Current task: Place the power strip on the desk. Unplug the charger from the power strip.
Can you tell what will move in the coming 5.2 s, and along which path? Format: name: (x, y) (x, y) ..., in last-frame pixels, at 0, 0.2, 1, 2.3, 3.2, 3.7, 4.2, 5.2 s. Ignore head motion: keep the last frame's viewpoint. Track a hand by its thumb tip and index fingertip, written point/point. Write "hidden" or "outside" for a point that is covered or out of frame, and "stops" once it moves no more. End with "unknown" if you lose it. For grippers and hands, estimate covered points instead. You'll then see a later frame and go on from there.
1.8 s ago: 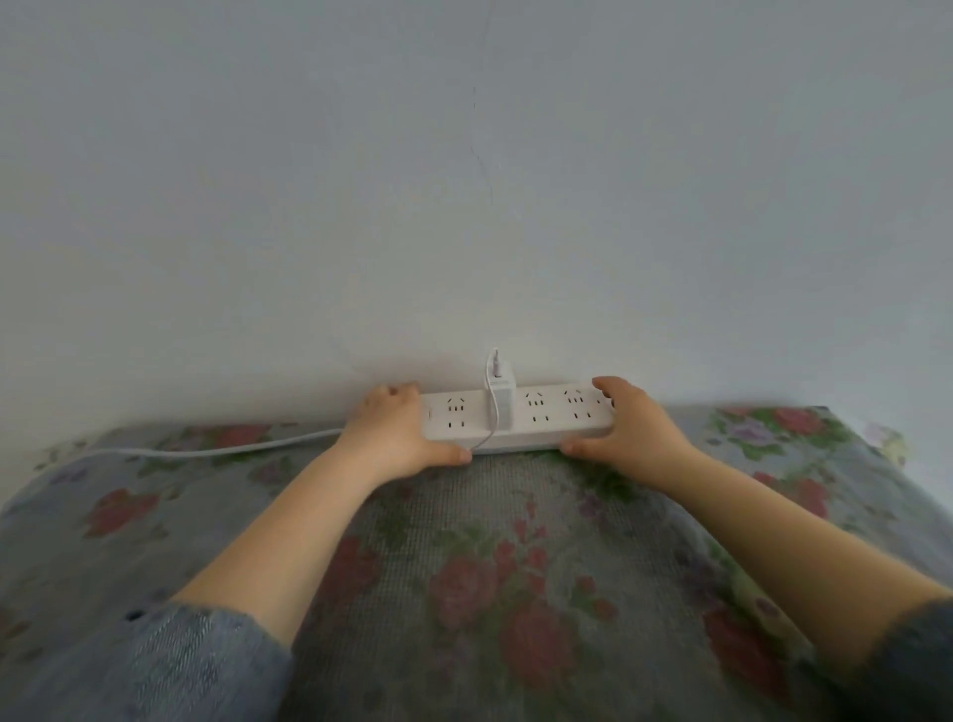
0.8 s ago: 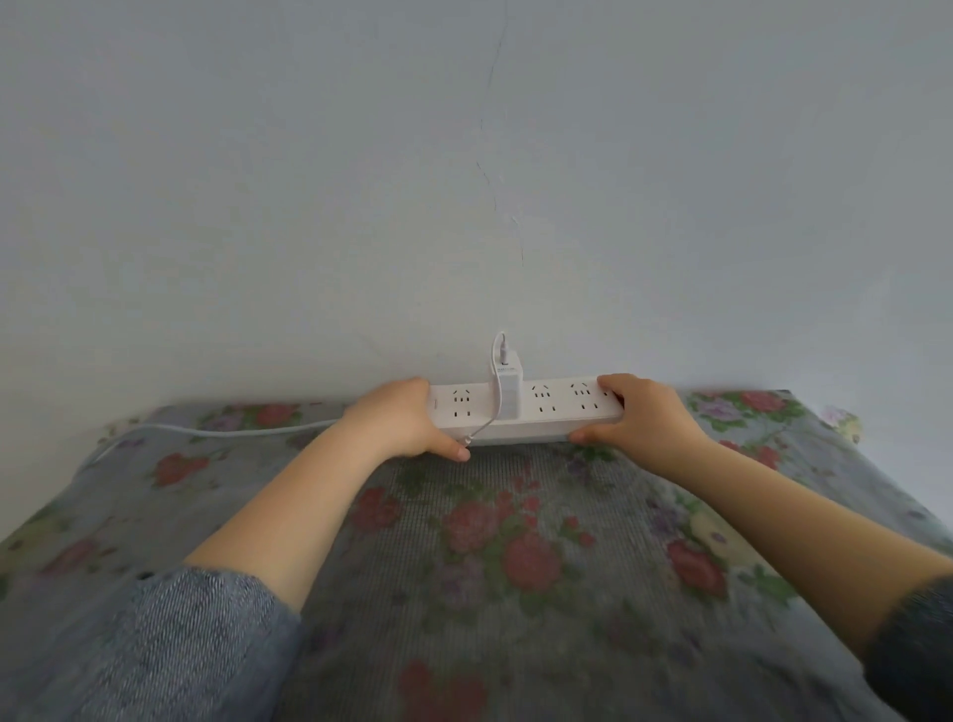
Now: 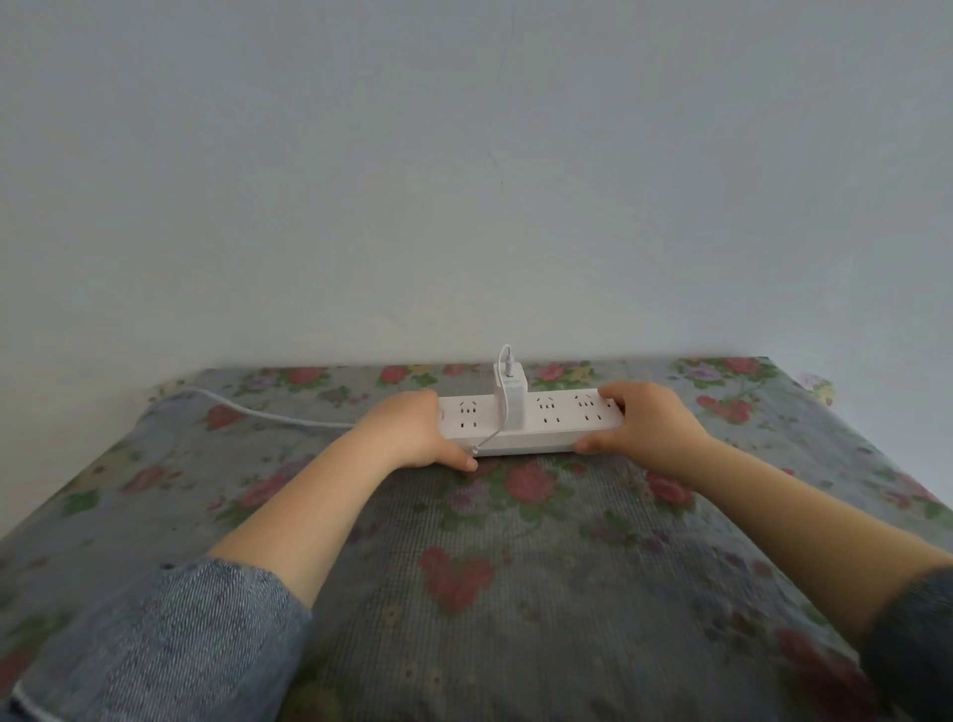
white charger with short cable: (512, 397) (512, 397) (514, 400) (514, 402) (517, 397) (518, 394) (541, 367) (584, 325)
left hand: (478, 467)/(437, 420) (476, 472)/(439, 420) (487, 372)/(484, 393) (487, 383)/(478, 407) (486, 378)/(480, 396) (483, 378)/(480, 398) (480, 374)/(481, 387) (530, 329)/(542, 335)
right hand: (570, 444)/(598, 386) (571, 447)/(598, 385) (495, 439)/(495, 364) (481, 438)/(493, 395) (485, 436)/(495, 399) (484, 425)/(492, 396) (504, 398)/(511, 377) (543, 334)/(556, 337)

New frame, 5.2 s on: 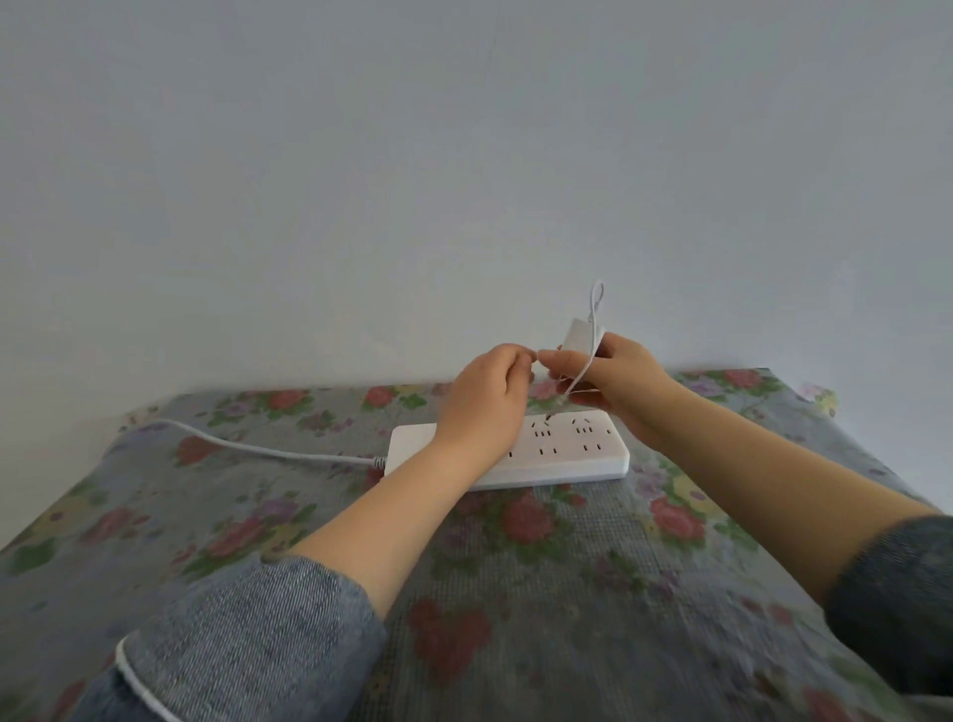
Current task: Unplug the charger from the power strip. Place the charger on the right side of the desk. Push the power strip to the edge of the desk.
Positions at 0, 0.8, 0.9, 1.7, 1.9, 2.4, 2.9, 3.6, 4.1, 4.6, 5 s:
white charger with short cable: (581, 344) (736, 365) (743, 374) (736, 432) (732, 432) hidden hidden (765, 431) stops
left hand: (523, 351)/(537, 355) (702, 380)/(697, 408) (705, 386)/(696, 411) (713, 433)/(694, 428) (708, 434)/(687, 425) (705, 430)/(682, 418) (666, 404)/(654, 405) (530, 402)/(528, 396) (494, 493)/(472, 425) (459, 500)/(442, 435) (442, 495)/(425, 436)
right hand: (537, 357)/(551, 357) (699, 383)/(735, 398) (708, 390)/(746, 407) (718, 427)/(773, 434) (711, 419)/(769, 419) (692, 406)/(754, 383) (657, 394)/(714, 379) (549, 428)/(567, 387) (541, 489)/(523, 411) (565, 484)/(536, 410) (567, 483)/(555, 406)

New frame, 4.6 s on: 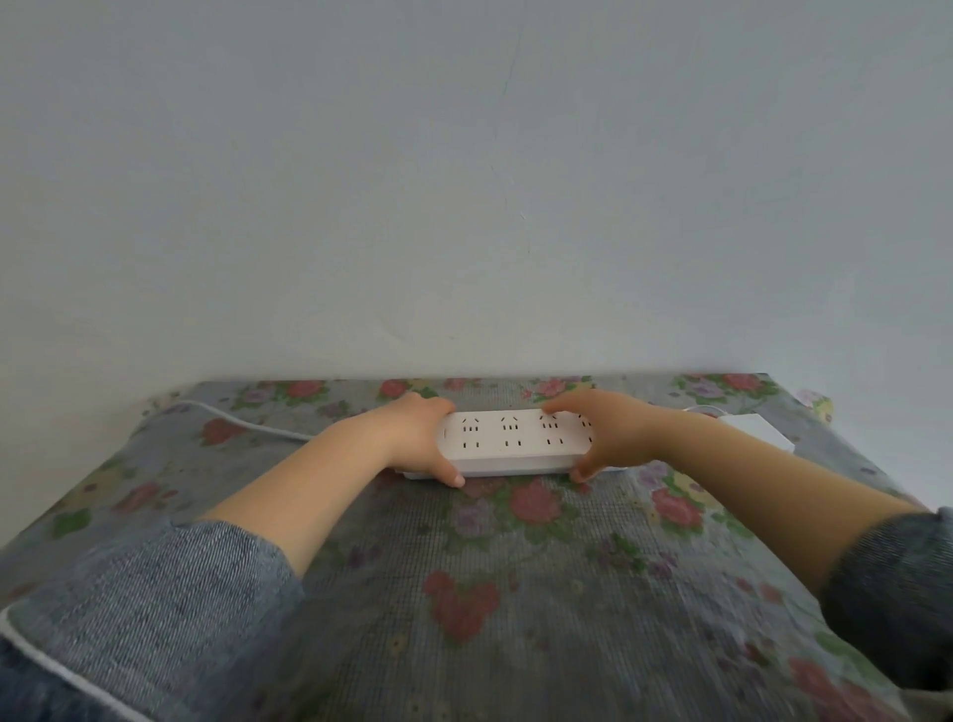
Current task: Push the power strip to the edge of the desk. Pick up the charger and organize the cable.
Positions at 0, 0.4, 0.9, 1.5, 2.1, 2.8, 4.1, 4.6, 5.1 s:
white power strip: (512, 442) (511, 441) (511, 414) (518, 375) stops
white charger with short cable: (756, 432) (756, 432) (756, 432) (756, 432) (756, 432) hidden (732, 436) (697, 389) (683, 378)
left hand: (464, 484)/(449, 424) (449, 479)/(433, 425) (452, 445)/(440, 389) (472, 399)/(453, 350) (471, 395)/(453, 356) (486, 391)/(460, 352) (692, 462)/(678, 443) (661, 399)/(636, 392) (638, 383)/(618, 377)
right hand: (565, 473)/(540, 403) (567, 471)/(558, 400) (564, 440)/(562, 379) (567, 396)/(570, 348) (563, 389)/(570, 355) (583, 390)/(590, 350) (721, 452)/(693, 406) (688, 396)/(678, 361) (678, 388)/(664, 356)

